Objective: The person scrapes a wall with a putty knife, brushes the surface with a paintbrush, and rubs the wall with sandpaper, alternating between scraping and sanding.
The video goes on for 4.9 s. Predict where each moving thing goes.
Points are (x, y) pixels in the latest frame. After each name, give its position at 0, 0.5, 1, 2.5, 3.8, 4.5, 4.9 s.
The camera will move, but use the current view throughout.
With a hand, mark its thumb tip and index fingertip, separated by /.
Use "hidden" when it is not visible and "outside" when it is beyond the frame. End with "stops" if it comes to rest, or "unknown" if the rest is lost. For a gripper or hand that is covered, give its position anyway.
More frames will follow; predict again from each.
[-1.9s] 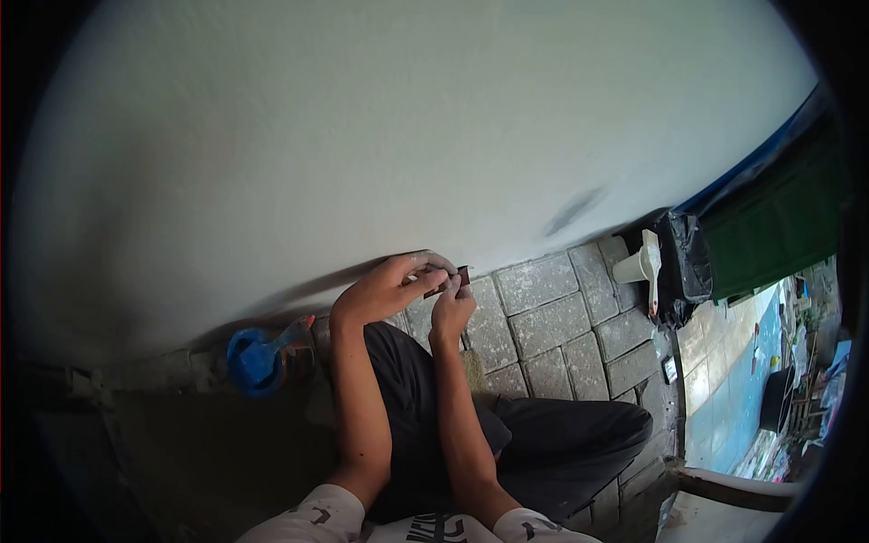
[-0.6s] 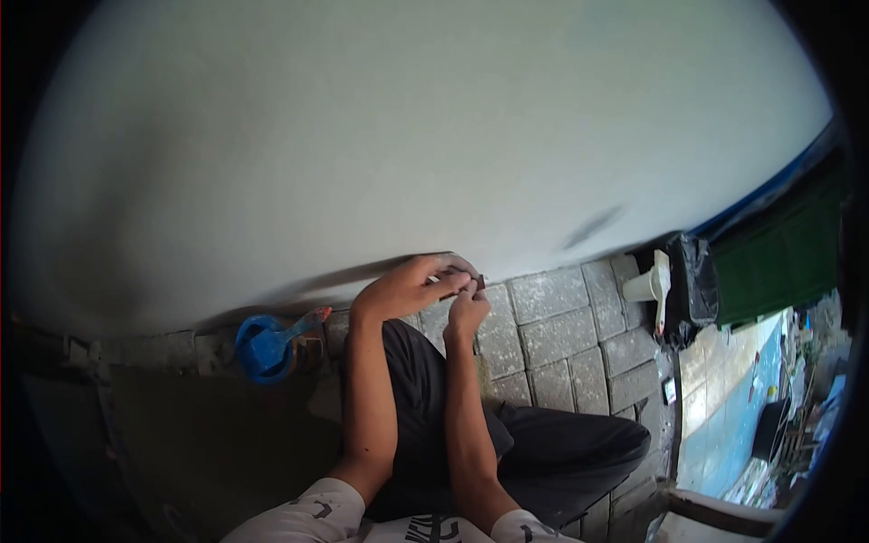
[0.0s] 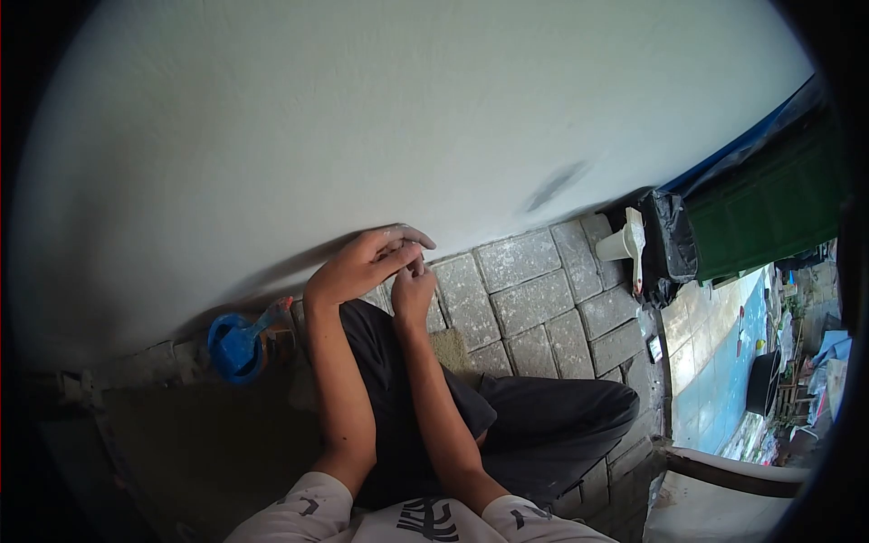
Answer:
folded reddish-brown sandpaper: (414, 265) (397, 260) (424, 257) (438, 251) (426, 255) (427, 254) (393, 263)
right hand: (409, 255)/(399, 265) (391, 260)/(381, 260) (434, 252)/(419, 255) (438, 252)/(425, 249) (433, 252)/(425, 247) (427, 255)/(416, 257) (392, 264)/(383, 254)

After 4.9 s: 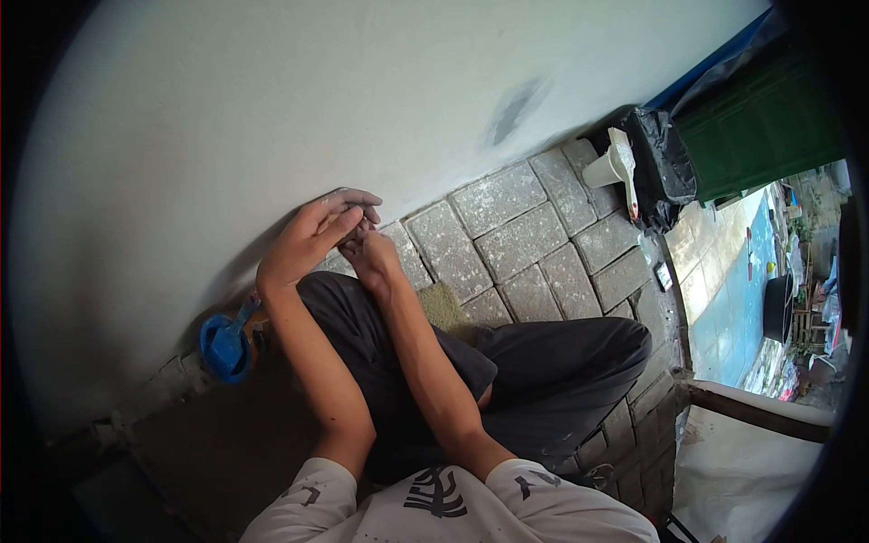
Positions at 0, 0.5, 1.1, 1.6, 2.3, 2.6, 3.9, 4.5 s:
folded reddish-brown sandpaper: (361, 227) (357, 228) (400, 208) (398, 209) (404, 211) (414, 211) (447, 238) (352, 235)
left hand: (360, 210)/(377, 206) (354, 213)/(373, 206) (358, 214)/(374, 211) (361, 212)/(375, 209) (360, 214)/(376, 207) (359, 214)/(374, 208) (428, 240)/(430, 237) (340, 229)/(341, 223)
right hand: (360, 228)/(349, 220) (355, 220)/(353, 217) (395, 222)/(407, 200) (396, 212)/(394, 208) (386, 215)/(383, 220) (431, 195)/(409, 208) (463, 246)/(448, 239) (471, 250)/(458, 244)

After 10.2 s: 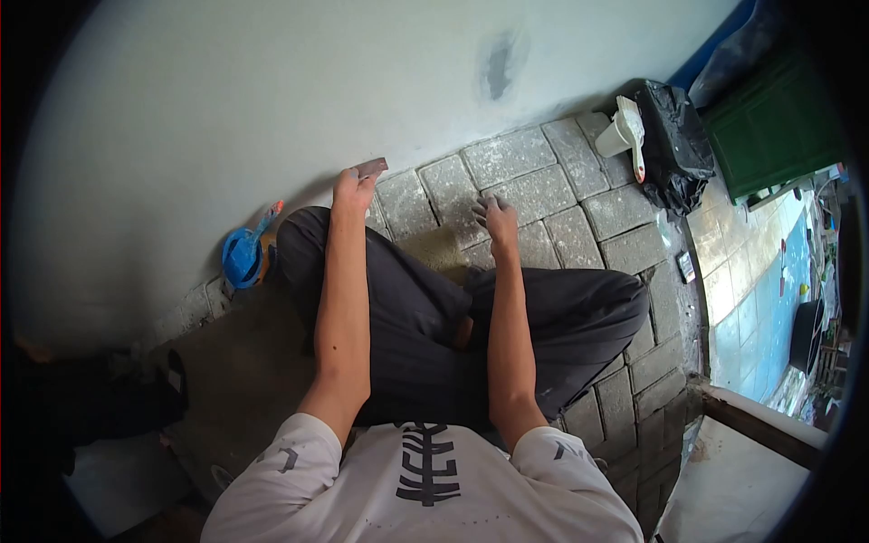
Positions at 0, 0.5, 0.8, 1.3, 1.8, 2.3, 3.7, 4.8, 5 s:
folded reddish-brown sandpaper: (369, 168) (369, 172) (369, 171) (371, 173) (444, 196) (416, 182) (409, 158) (422, 147) (425, 145)
left hand: (358, 172)/(368, 162) (357, 173)/(363, 170) (356, 167)/(365, 157) (354, 168)/(360, 162) (426, 188)/(428, 191) (426, 226)/(418, 243) (382, 191)/(370, 198) (376, 181)/(368, 190) (380, 182)/(371, 192)
right hand: (489, 194)/(484, 195) (488, 194)/(482, 196) (488, 193)/(482, 195) (487, 193)/(480, 194) (459, 186)/(446, 190) (415, 172)/(412, 181) (408, 153)/(403, 160) (406, 152)/(419, 143) (414, 150)/(426, 142)

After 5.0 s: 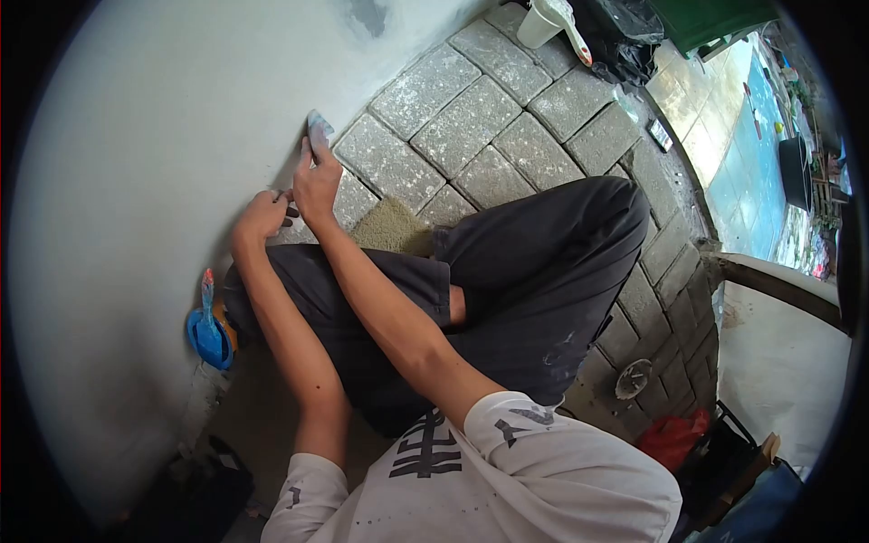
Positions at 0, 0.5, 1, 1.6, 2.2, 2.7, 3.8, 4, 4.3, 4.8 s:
folded reddish-brown sandpaper: (319, 128) (342, 108) (343, 106) (349, 107) (347, 105) (339, 94) (340, 109) (333, 105) (319, 87) (327, 92)
left hand: (293, 191)/(291, 204) (298, 182)/(299, 195) (304, 181)/(307, 193) (306, 184)/(309, 191) (307, 183)/(311, 189) (307, 182)/(312, 188) (305, 180)/(311, 190) (303, 180)/(310, 189) (302, 189)/(303, 192) (311, 185)/(311, 188)
right hand: (309, 140)/(320, 122) (325, 116)/(342, 103) (333, 113)/(345, 107) (337, 117)/(345, 106) (337, 114)/(346, 102) (324, 106)/(339, 87) (329, 113)/(341, 98) (320, 109)/(336, 88) (305, 105)/(317, 90) (314, 102)/(324, 89)

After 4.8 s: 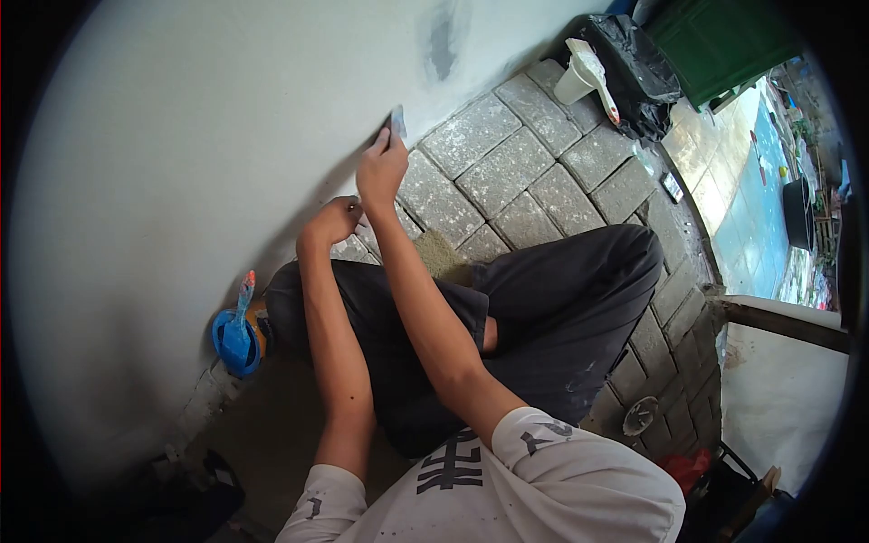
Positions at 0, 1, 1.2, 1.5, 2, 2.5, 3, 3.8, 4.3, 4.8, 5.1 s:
folded reddish-brown sandpaper: (396, 124) (397, 127) (405, 135) (407, 132) (405, 133) (453, 125) (484, 136) (472, 125) (446, 118) (454, 108) (452, 110)
left hand: (363, 208)/(360, 212) (365, 204)/(361, 213) (367, 203)/(364, 215) (367, 204)/(363, 216) (367, 205)/(364, 218) (369, 204)/(365, 209) (370, 205)/(368, 213) (379, 208)/(372, 210) stops
right hand: (385, 130)/(392, 120) (388, 131)/(389, 127) (394, 135)/(392, 133) (398, 133)/(393, 134) (396, 140)/(402, 133) (457, 130)/(457, 117) (484, 154)/(490, 136) (468, 123)/(464, 121) (434, 124)/(447, 109) (445, 112)/(456, 100) (444, 115)/(455, 102)

